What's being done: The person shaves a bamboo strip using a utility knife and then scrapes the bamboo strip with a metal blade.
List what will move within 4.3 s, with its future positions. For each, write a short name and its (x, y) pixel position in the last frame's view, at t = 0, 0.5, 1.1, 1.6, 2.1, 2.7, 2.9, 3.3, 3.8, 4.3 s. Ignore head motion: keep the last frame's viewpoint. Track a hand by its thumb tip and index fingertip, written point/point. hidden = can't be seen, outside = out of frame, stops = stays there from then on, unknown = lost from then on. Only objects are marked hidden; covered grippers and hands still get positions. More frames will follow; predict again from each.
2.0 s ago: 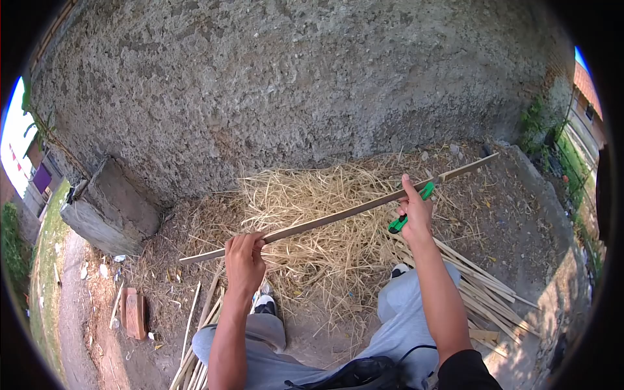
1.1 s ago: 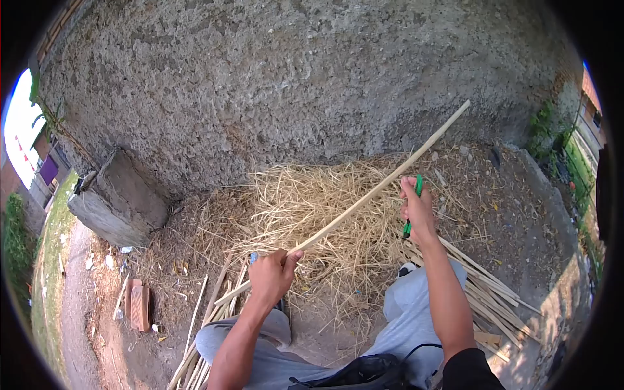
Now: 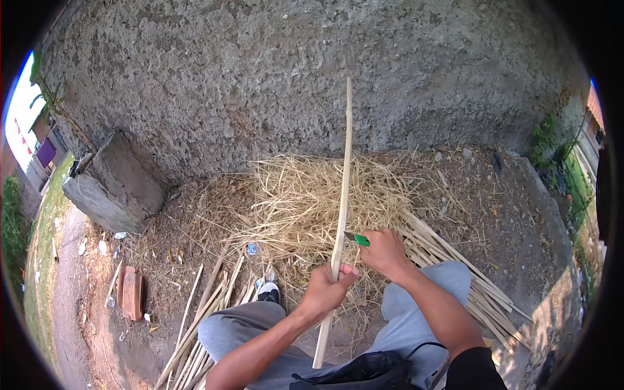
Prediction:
long bamboo strip: (342, 219) (342, 218) (341, 215) (337, 214) (335, 211) (330, 208) (329, 207) (342, 211) (347, 217) (352, 227)
green utility knife: (371, 243) (363, 251) (366, 240) (364, 218) (366, 169) (357, 146) (365, 155) (367, 237) (375, 232) (379, 214)
left hand: (356, 270)/(354, 275) (356, 277)/(340, 282) (345, 280)/(338, 280) (339, 279)/(332, 282) (338, 280)/(327, 283) (329, 278)/(319, 277) (333, 277)/(320, 279) (325, 300)/(310, 307) (311, 353)/(306, 345) (316, 363)/(310, 361)
right hand: (364, 243)/(365, 244) (360, 250)/(358, 250) (358, 238)/(359, 239) (357, 216)/(358, 218) (358, 164)/(360, 167) (353, 156)/(354, 155) (354, 164)/(360, 166) (364, 239)/(359, 236) (368, 231)/(366, 232) (373, 213)/(373, 216)

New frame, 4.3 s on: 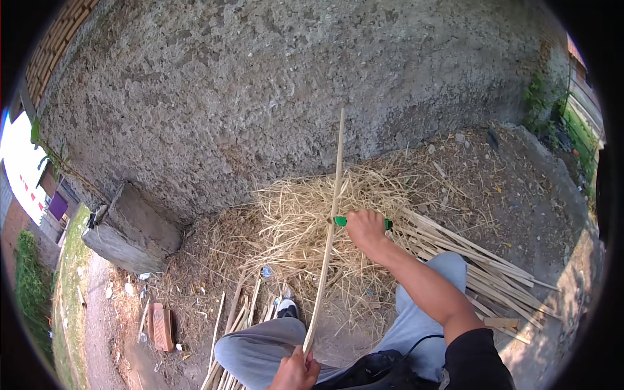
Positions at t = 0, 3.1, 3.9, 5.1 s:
long bamboo strip: (330, 239) hidden (331, 263) (325, 294)
green utility knife: (361, 222) hidden (367, 232) (372, 215)

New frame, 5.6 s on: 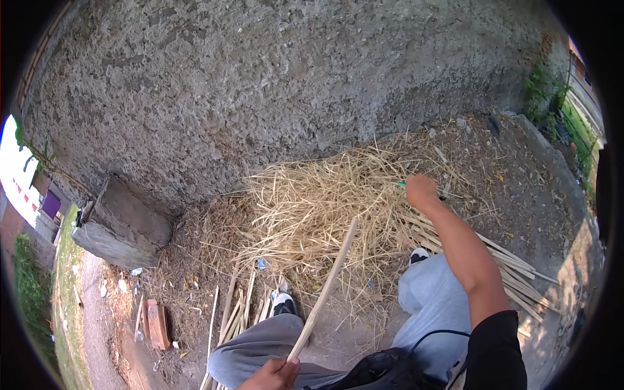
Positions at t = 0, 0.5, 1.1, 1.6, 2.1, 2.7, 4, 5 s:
long bamboo strip: (308, 327) (312, 267) (334, 264) (324, 283) (283, 317) (308, 280) (268, 340) (341, 246)
green utility knife: (420, 190) (368, 228) (369, 224) (367, 203) (401, 193) (348, 246) (369, 210) (391, 215)
left hand: (296, 364)/(295, 370) (308, 281)/(319, 294) (334, 281)/(334, 296) (323, 295)/(322, 308) (273, 349)/(278, 364) (305, 308)/(314, 314) (261, 363)/(265, 371) (326, 269)/(314, 244)
right hand: (415, 192)/(414, 191) (368, 228)/(363, 227) (362, 222)/(362, 225) (358, 205)/(360, 208) (391, 195)/(392, 194) (339, 247)/(339, 246) (364, 215)/(368, 213) (380, 189)/(375, 198)

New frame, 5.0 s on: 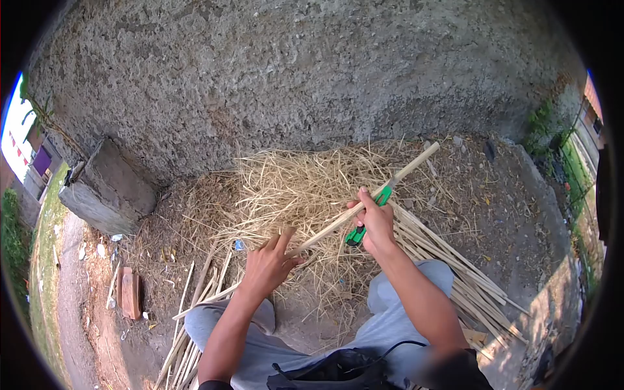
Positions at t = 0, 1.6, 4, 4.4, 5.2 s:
long bamboo strip: (317, 238) (334, 201) (332, 205) (320, 205) (348, 205)
green utility knife: (370, 216) (418, 195) (416, 195) (418, 190) (370, 210)
left hand: (299, 258)/(292, 232) outside outside/(192, 383) (244, 253)/(231, 220) (304, 253)/(283, 229)
right hand: (362, 190)/(357, 198) (426, 168)/(421, 169) (425, 166)/(419, 168) (426, 163)/(419, 166) (359, 185)/(354, 190)

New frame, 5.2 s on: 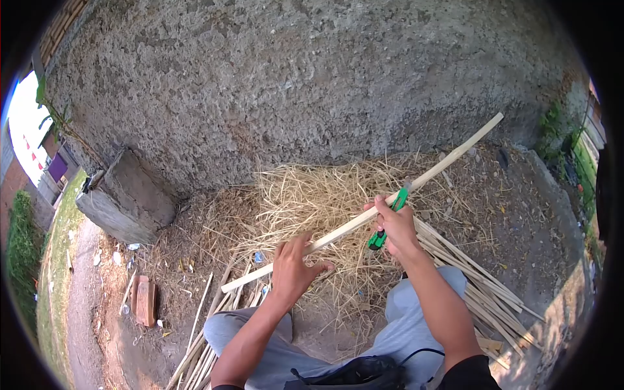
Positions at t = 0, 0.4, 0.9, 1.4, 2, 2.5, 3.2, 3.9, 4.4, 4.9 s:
long bamboo strip: (369, 214) (384, 207) (381, 198) (381, 200) (366, 200) (363, 199) (342, 211) (323, 232) (307, 240) (371, 179)
green utility knife: (389, 218) (418, 200) (420, 201) (423, 203) (406, 208) (398, 210) (361, 231) (355, 234) (347, 241) (393, 196)
left hand: (326, 261)/(306, 238) (306, 264)/(293, 240) (286, 249)/(285, 242) (287, 248)/(286, 250) (271, 244)/(263, 238) (274, 245)/(259, 220) (273, 244)/(277, 236) (252, 315)/(247, 307) (227, 292)/(223, 290) (288, 271)/(271, 254)
right hand: (378, 195)/(374, 200) (415, 173)/(410, 176) (410, 177)/(405, 179) (417, 173)/(412, 187) (386, 190)/(386, 197) (380, 192)/(379, 200) (340, 215)/(335, 221) (334, 216)/(332, 227) (325, 228)/(318, 232) (379, 172)/(364, 163)

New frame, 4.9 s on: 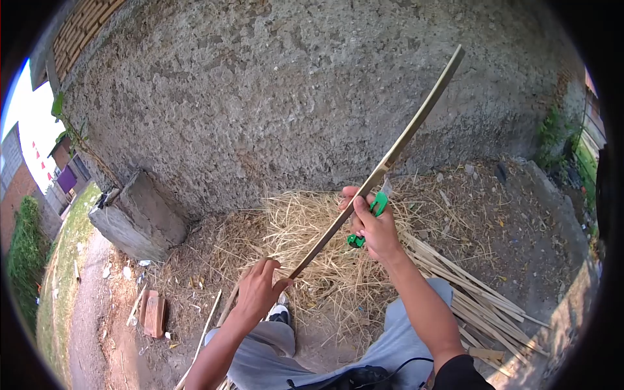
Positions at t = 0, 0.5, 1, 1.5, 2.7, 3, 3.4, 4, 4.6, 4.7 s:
long bamboo strip: (353, 205) (273, 235) (197, 261) (231, 279) (243, 282) (245, 282) (241, 285) (242, 281) (233, 289) (235, 288)
green utility knife: (369, 217) (307, 279) (348, 253) hidden hidden hidden outside stops
long metal blade with wooden handle: hidden hidden hidden hidden hidden hidden hidden hidden (461, 267) (377, 287)
left hand: (288, 280)/(274, 266) (130, 104)/(171, 100) (35, 115)/(72, 119) (129, 166)/(168, 178) (139, 160)/(187, 181) (135, 165)/(181, 184) (135, 167)/(181, 185) (161, 146)/(194, 154) (151, 141)/(180, 165) (151, 137)/(187, 173)
right hand: (357, 199)/(345, 192) (285, 276)/(280, 266) (321, 256)/(326, 234) (437, 369)/(443, 363) (422, 388)/(434, 384) (429, 388)/(441, 383) (429, 389)/(441, 384) outside (462, 288)/(447, 284) (389, 303)/(372, 299)

